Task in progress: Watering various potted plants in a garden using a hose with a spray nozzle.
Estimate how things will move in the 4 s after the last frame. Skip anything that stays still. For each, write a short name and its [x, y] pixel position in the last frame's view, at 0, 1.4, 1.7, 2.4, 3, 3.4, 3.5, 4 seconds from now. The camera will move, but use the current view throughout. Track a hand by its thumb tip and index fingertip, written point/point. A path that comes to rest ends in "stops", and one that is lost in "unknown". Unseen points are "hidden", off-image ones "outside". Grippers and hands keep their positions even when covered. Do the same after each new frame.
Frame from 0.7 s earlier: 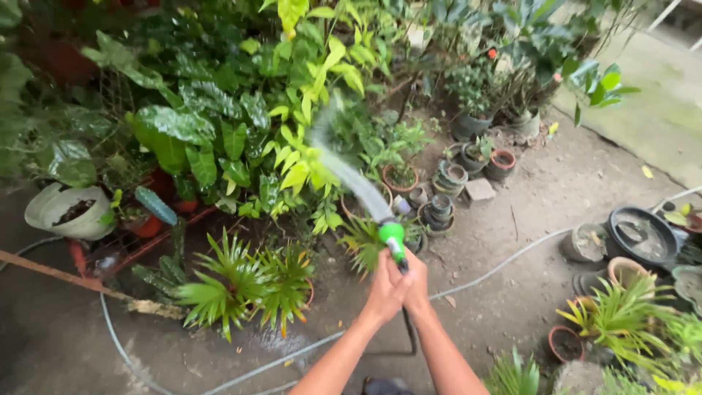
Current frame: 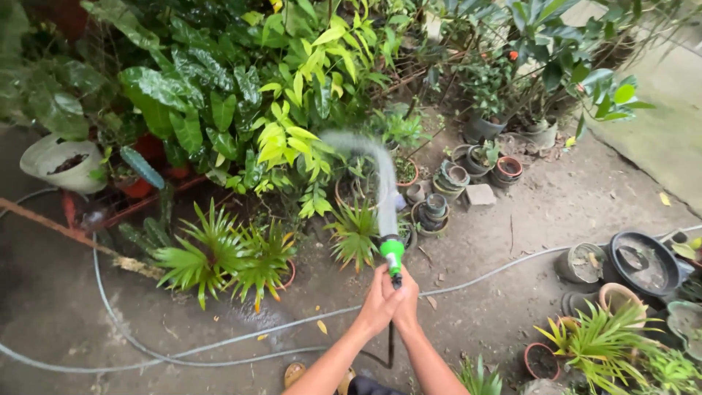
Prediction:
green hose spray nozzle: [392, 251] [310, 295] [314, 292] [299, 299] [305, 294] [319, 280] stops
left hand: [406, 288]/[393, 263] [332, 309]/[321, 298] [332, 308]/[322, 298] [320, 315]/[311, 307] [325, 308]/[317, 304] [336, 295]/[327, 294] stops
right hand: [386, 275]/[390, 284] [321, 311]/[320, 316] [323, 312]/[323, 314] [310, 317]/[311, 321] [314, 313]/[317, 316] [324, 301]/[329, 303] stops

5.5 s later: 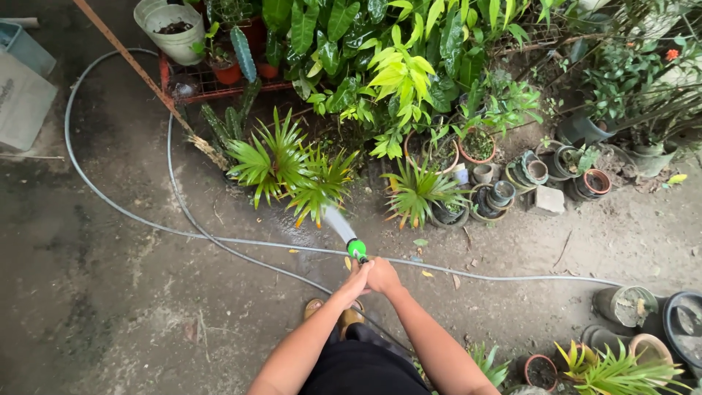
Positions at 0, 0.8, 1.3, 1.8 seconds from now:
left hand: [379, 256]/[365, 258] [372, 256]/[362, 259] [368, 259]/[360, 262] [361, 258]/[356, 261]

